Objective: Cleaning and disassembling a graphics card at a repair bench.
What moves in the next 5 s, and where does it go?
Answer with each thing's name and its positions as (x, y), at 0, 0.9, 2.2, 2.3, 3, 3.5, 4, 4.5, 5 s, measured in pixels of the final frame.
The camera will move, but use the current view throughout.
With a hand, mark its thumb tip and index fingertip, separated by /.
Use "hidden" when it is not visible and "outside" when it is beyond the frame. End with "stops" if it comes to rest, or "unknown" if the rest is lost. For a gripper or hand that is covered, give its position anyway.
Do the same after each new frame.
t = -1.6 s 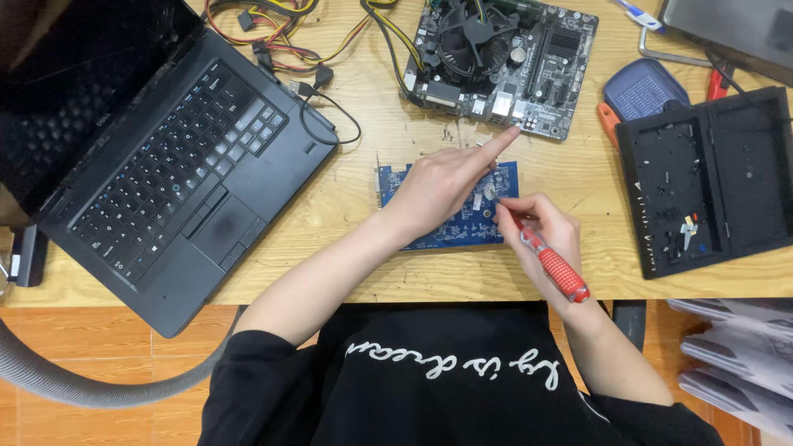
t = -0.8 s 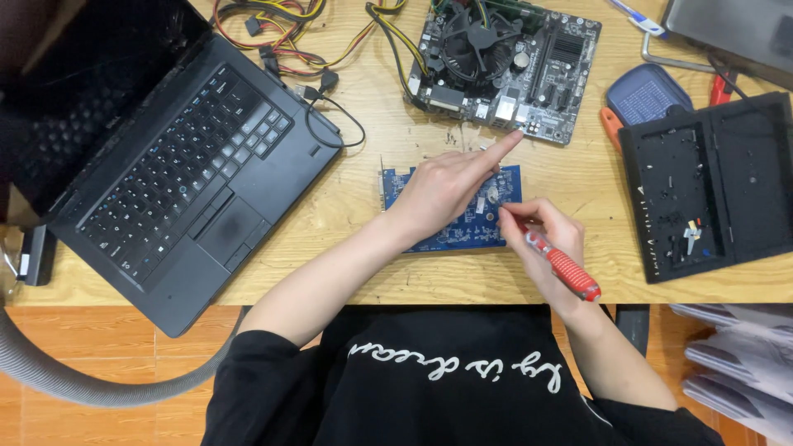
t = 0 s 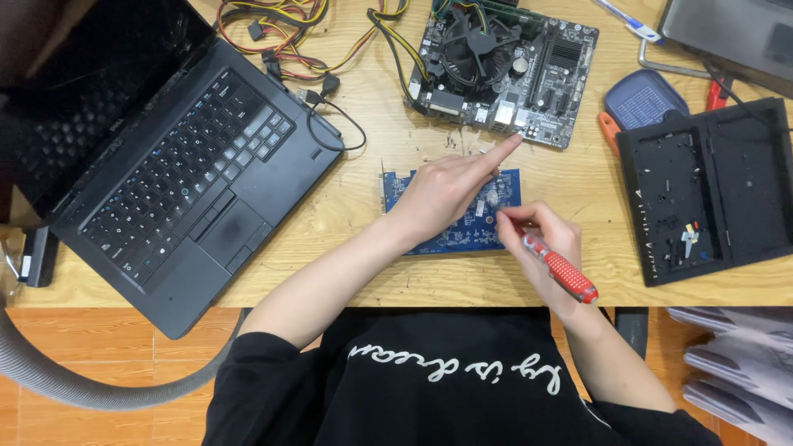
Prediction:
red screwdriver: (555, 263) hidden (546, 219) stops
orange-handled paintbrush: (610, 131) (610, 131) (603, 109) (642, 108) (615, 178) (578, 190) (578, 176) (594, 172) (586, 169)
metal hex key: hidden hidden hidden hidden hidden (429, 122) (418, 142) stops
left hand: (491, 179)/(515, 133) (495, 178)/(518, 133) (490, 179)/(516, 134) (490, 177)/(516, 136) (493, 180)/(503, 123) (428, 137)/(418, 72) (459, 262)/(458, 152) (462, 259)/(460, 156) (460, 260)/(461, 158)
right hand: (500, 220)/(504, 214) (510, 240)/(508, 196) (597, 116)/(613, 105) (648, 82)/(651, 79) (627, 161)/(644, 159) (599, 167)/(619, 157) (594, 151)/(614, 141) (599, 145)/(615, 138) (592, 146)/(610, 142)

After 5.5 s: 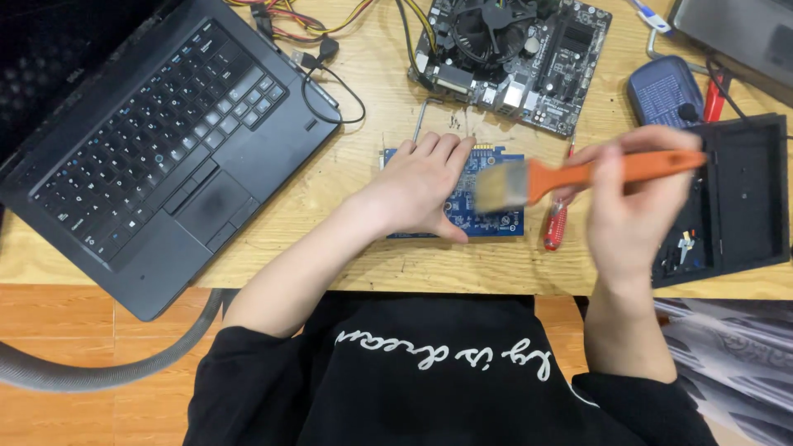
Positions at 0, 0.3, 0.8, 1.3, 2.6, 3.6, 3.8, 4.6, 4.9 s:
red screwdriver: (560, 209) (560, 209) (560, 209) (560, 209) (620, 215) (617, 177) (610, 199) (543, 222) (558, 221)
orange-handled paintbrush: (585, 173) (560, 195) (561, 204) (672, 179) (700, 169) stops
blue graphics card: (454, 192) (454, 193) (458, 195) (452, 193) (477, 190) stops
left hand: (458, 244)/(466, 138) (460, 247)/(466, 139) (462, 245)/(469, 137) (452, 245)/(498, 151) (480, 243)/(510, 149) (513, 222)/(518, 165) (522, 222)/(518, 206) (454, 201)/(464, 189) (450, 201)/(459, 191)
right hand: (595, 148)/(619, 148) (601, 170)/(625, 169) (608, 180)/(633, 176) (704, 137)/(735, 114) (587, 240)/(593, 212) (604, 182)/(610, 161) (589, 219)/(601, 192) (555, 236)/(556, 211) (555, 237)/(559, 213)

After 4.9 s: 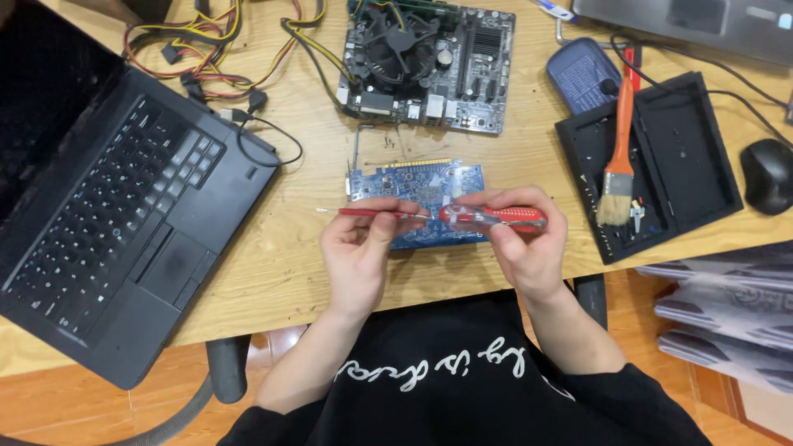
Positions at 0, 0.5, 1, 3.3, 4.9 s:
red screwdriver: (465, 216) (453, 221) (457, 216) (402, 119) (418, 122)
left hand: (386, 214)/(397, 202) (406, 228)/(410, 213) (429, 226)/(423, 218) (399, 197)/(406, 186) (403, 203)/(412, 191)
right hand: (495, 226)/(494, 202) (485, 232)/(475, 207) (474, 224)/(462, 205) outside unknown

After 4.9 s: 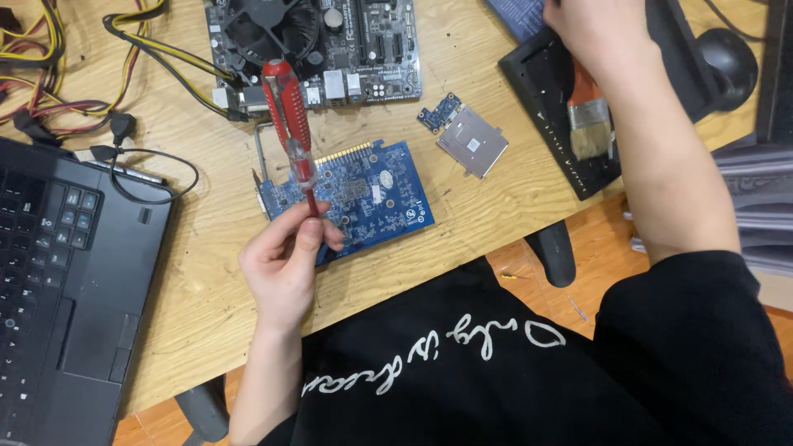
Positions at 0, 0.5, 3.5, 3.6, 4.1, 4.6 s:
red screwdriver: (295, 134) (294, 132) (309, 139) (348, 154) (443, 101) (428, 110)
left hand: (316, 223)/(323, 205) (320, 221)/(327, 205) (327, 219)/(332, 204) (341, 226)/(340, 210) (363, 234)/(356, 214) (362, 233)/(356, 218)

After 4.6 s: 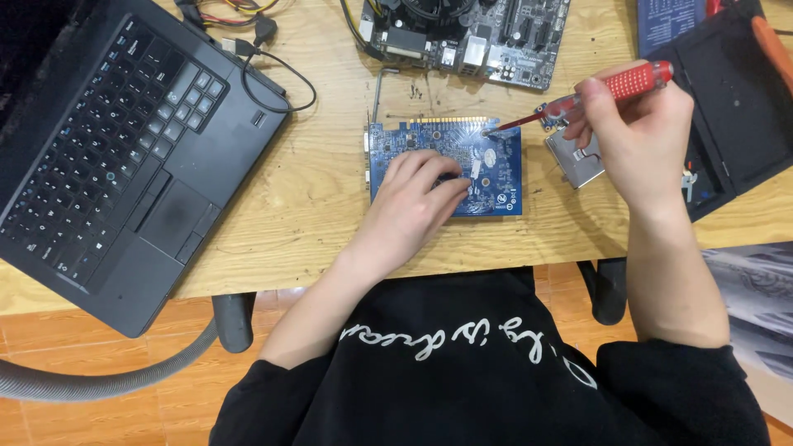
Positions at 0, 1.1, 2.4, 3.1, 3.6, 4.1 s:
red screwdriver: (582, 103) (529, 96) (535, 88) (530, 91) (535, 87) (535, 81)
left hand: (461, 200)/(463, 184) (462, 201)/(464, 184) (463, 198)/(465, 181) (497, 133)/(493, 121) (500, 132)/(496, 118) (501, 130)/(500, 114)
right hand: (589, 84)/(582, 100) (555, 90)/(548, 54) (535, 71)/(565, 37) (539, 131)/(530, 35) (554, 89)/outside (550, 85)/(564, 25)

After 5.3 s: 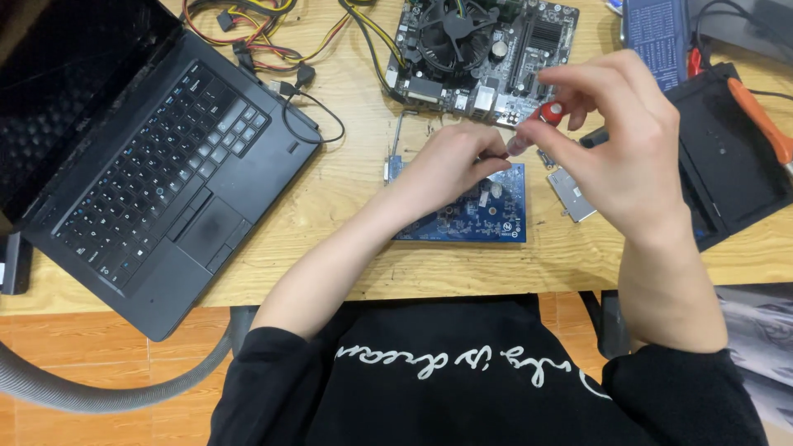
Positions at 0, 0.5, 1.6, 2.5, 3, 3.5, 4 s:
red screwdriver: (530, 131) (532, 131) (527, 133) (659, 181) (643, 175) (629, 170) (617, 166)
left hand: (506, 167)/(503, 154) (509, 164)/(511, 149) (511, 167)/(507, 150) (520, 183)/(514, 177) (527, 192)/(529, 190) (521, 168)/(531, 168) (473, 198)/(475, 175)
right hand: (526, 130)/(548, 74) (528, 124)/(546, 65) (518, 133)/(542, 71) (682, 124)/(657, 93) (539, 201)/(544, 182) (670, 161)/(677, 149) (638, 146)/(657, 117)

